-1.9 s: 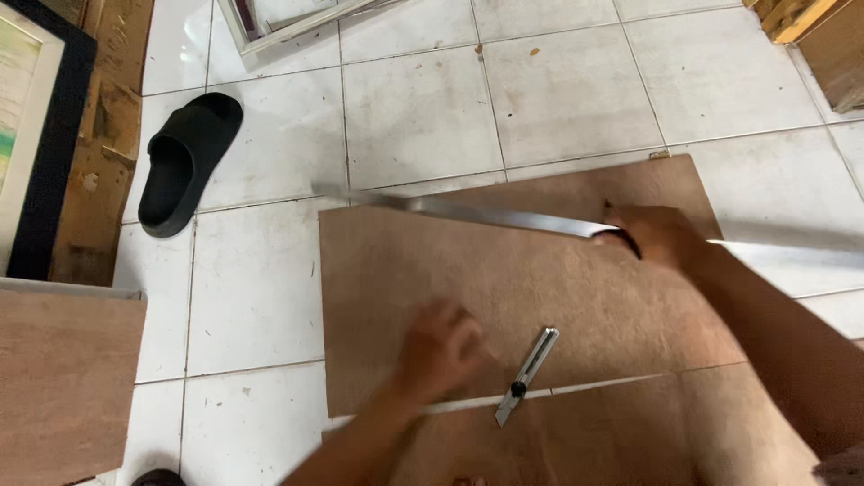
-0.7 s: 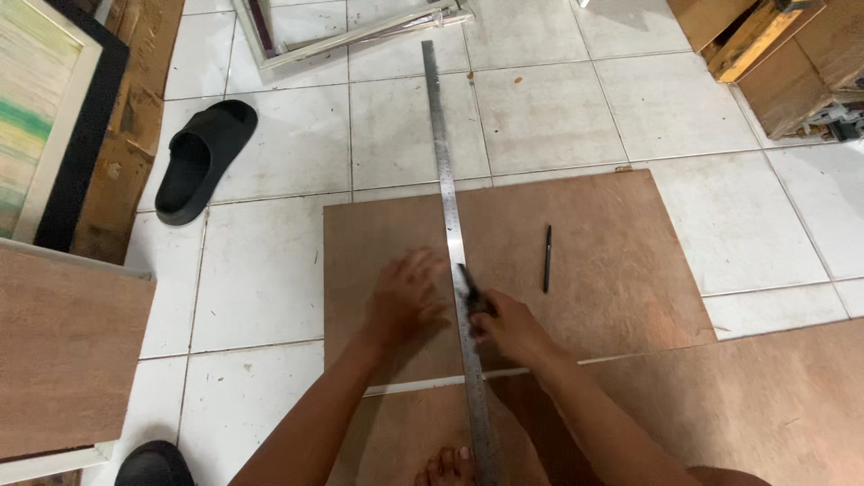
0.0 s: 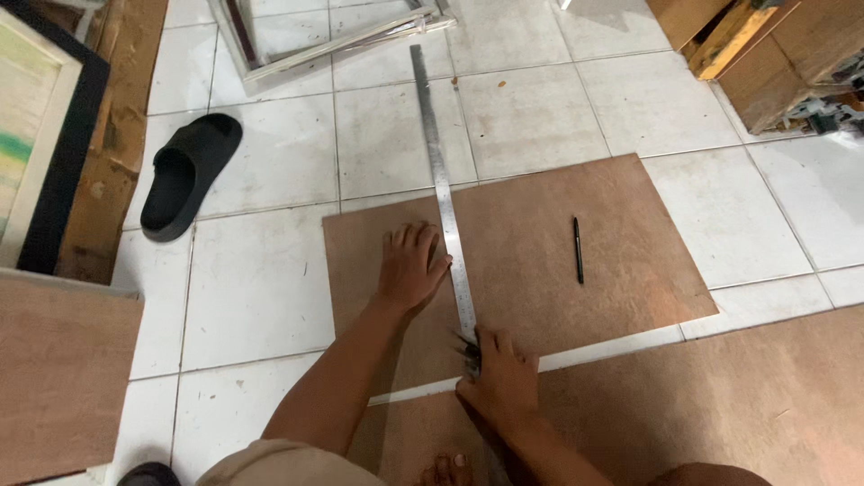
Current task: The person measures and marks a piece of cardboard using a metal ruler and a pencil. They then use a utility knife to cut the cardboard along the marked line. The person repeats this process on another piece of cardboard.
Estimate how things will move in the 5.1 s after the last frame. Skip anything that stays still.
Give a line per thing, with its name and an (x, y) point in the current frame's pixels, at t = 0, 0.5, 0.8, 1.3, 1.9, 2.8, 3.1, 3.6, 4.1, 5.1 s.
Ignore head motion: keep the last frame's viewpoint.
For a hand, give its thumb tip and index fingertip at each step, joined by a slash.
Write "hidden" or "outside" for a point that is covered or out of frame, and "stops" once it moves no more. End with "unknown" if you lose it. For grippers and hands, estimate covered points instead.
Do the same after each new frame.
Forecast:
utility knife: (468, 352) (486, 379) (484, 372) stops
large brown cardboard piece: (510, 270) (509, 260) (507, 250) stops
left hand: (448, 258)/(435, 232) (450, 244)/(439, 213) (453, 239)/(441, 198) (450, 236)/(444, 203) (450, 234)/(440, 200) (452, 239)/(443, 202) (454, 248)/(442, 202) (454, 251)/(442, 205) (454, 248)/(442, 204) (458, 281)/(441, 201)
right hand: (463, 382)/(479, 328) (475, 384)/(491, 342) (477, 379)/(483, 338) (476, 377)/(484, 348) (476, 370)/(484, 349) (471, 373)/(487, 357) stops

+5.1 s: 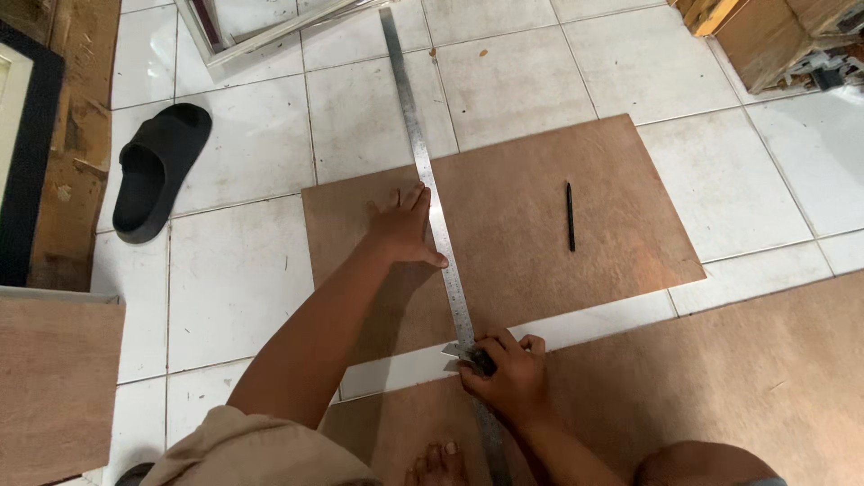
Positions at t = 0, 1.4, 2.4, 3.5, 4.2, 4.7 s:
long metal ruler: (443, 246) (442, 243) (441, 242) (442, 228) (440, 233) (445, 235)
utility knife: (478, 359) (473, 353) (473, 352) (444, 167) (441, 188) (451, 222)
right hand: (463, 362)/(476, 347) (463, 361)/(474, 343) (465, 359)/(472, 341) (437, 171)/(441, 186) (430, 197)/(442, 208) (446, 226)/(454, 246)

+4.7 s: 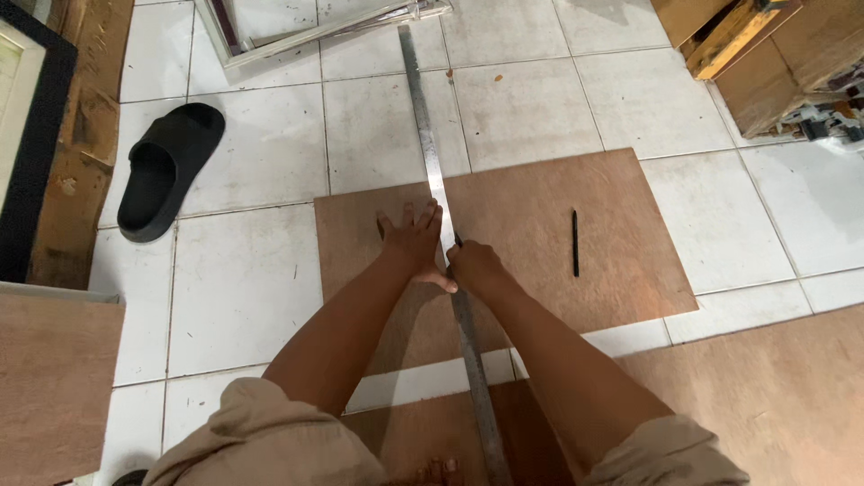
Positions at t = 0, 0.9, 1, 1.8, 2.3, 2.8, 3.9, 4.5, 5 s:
utility knife: (458, 243) (465, 278) (468, 290) (493, 404) (513, 333) (447, 197) stops
left hand: (462, 295)/(439, 213) (458, 313)/(447, 246) (458, 307)/(449, 245) (461, 313)/(445, 247) (442, 357)/(439, 292) (446, 371)/(438, 316) (448, 367)/(438, 313) stops
right hand: (452, 246)/(459, 266) (454, 288)/(466, 298) (461, 286)/(468, 304) (484, 412)/(494, 423) (506, 336)/(496, 353) (441, 199)/(447, 207) (444, 206)/(444, 212) (450, 214)/(453, 215) (446, 215)/(446, 209)

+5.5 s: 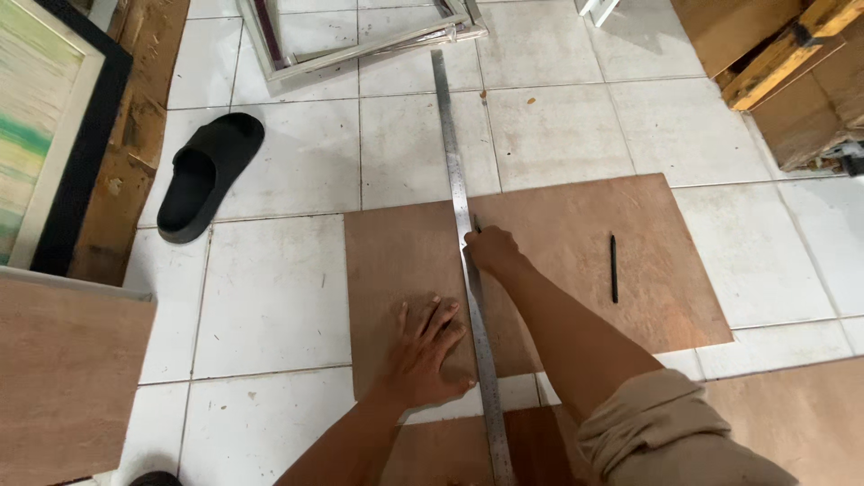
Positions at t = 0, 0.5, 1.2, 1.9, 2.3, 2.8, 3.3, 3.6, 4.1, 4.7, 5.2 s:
long metal ruler: (470, 267) (470, 267) (470, 267) (472, 277) (507, 272) (506, 272) (509, 271) (512, 276) (516, 296) stops
utility knife: (477, 227) (489, 292) (513, 400) (488, 301) (521, 268) (522, 271) (507, 250) (492, 274) (499, 345) (514, 386) (514, 386)
large brown cardboard piece: (529, 281) (529, 281) (529, 281) (525, 285) (602, 281) stops
small brown cardboard piece: hidden hidden hidden hidden (419, 291) (381, 279) (380, 261) (380, 255) (381, 264) (353, 342) outside
left hand: (473, 382)/(464, 331) (471, 386)/(463, 334) (472, 386)/(463, 338) (419, 343)/(389, 302) (359, 267)/(352, 284) (318, 252)/(311, 256) (349, 279)/(327, 275) (352, 275)/(329, 271) (353, 273)/(332, 276) (302, 388)/(325, 364) (70, 451)/(54, 455)
right hand: (471, 236)/(477, 254) (479, 297)/(488, 315) (505, 402)/(517, 422) (469, 312)/(509, 289) (487, 291)/(543, 260) (487, 297)/(542, 265) (496, 251)/(499, 269) (482, 282)/(489, 294) (494, 347)/(504, 360) (441, 347)/(424, 351) (242, 383)/(276, 363)

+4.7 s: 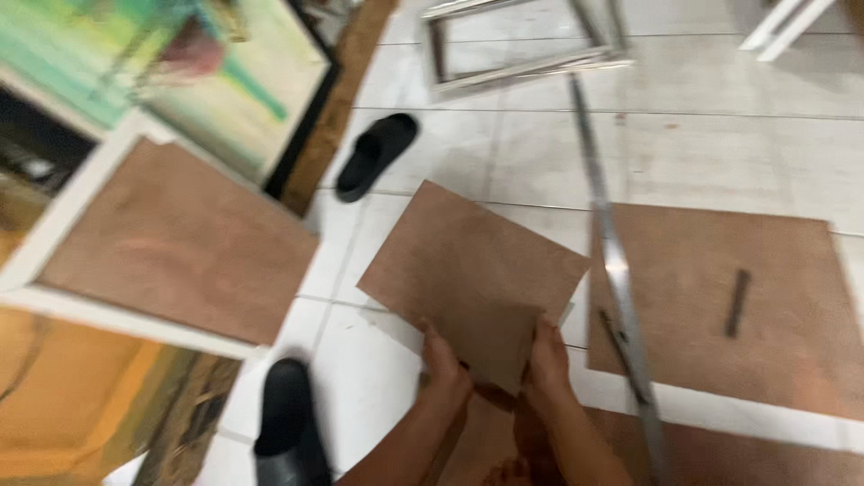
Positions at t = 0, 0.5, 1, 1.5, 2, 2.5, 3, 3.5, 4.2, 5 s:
long metal ruler: (620, 277) (620, 277) (620, 277) (626, 300) (722, 346) (757, 384) (758, 352) (744, 338) (696, 333) (702, 317)
utility knife: (621, 354) (621, 354) (621, 354) (633, 353) (712, 362) (844, 439) (846, 380) stops
black pencil: (737, 302) (737, 302) (737, 302) (737, 302) (737, 302) (737, 302) (737, 302) (681, 316) (758, 316) (678, 337)
large brown cardboard piece: (722, 304) (722, 304) (722, 304) (721, 297) (666, 287) (596, 264) (610, 272) (598, 255) (556, 241) (561, 242)
small brown cardboard piece: (475, 277) (251, 252) (190, 266) (265, 264) stops
left hand: (419, 319)/(437, 313) (261, 318)/(252, 318) (209, 339)/(209, 356) (594, 361)/(601, 320) (556, 339)/(557, 289) (489, 313)/(475, 264) (523, 341)/(511, 300) (516, 316)/(515, 291) (466, 290)/(452, 279) (477, 279)/(442, 273)
right hand: (543, 314)/(525, 318) (386, 290)/(405, 294) (297, 251)/(287, 275) (635, 376)/(661, 348) (760, 401)/(746, 378) outside (780, 360)/(745, 345) (688, 310)/(685, 295) (748, 316)/(766, 309) (656, 348)/(667, 325)

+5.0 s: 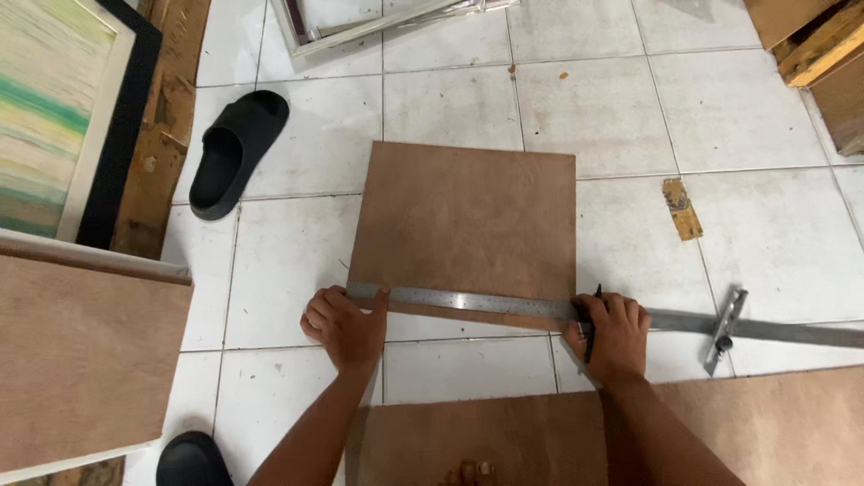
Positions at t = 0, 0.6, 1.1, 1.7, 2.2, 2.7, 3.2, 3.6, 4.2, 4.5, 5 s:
long metal ruler: (614, 316) (641, 340) (652, 340) (649, 341) (646, 344) (641, 340) (626, 343) (605, 329) stops
black pencil: (593, 324) (601, 322) (600, 327) (601, 328) (602, 325) (602, 324) (630, 329) (543, 281) (516, 280) stops
right hand: (573, 324)/(580, 301) (582, 320)/(590, 306) (581, 324)/(588, 307) (579, 329)/(587, 308) (586, 323)/(588, 307) (586, 326)/(585, 307) (626, 307)/(610, 289) (497, 271)/(497, 276) (487, 270)/(497, 282) stops

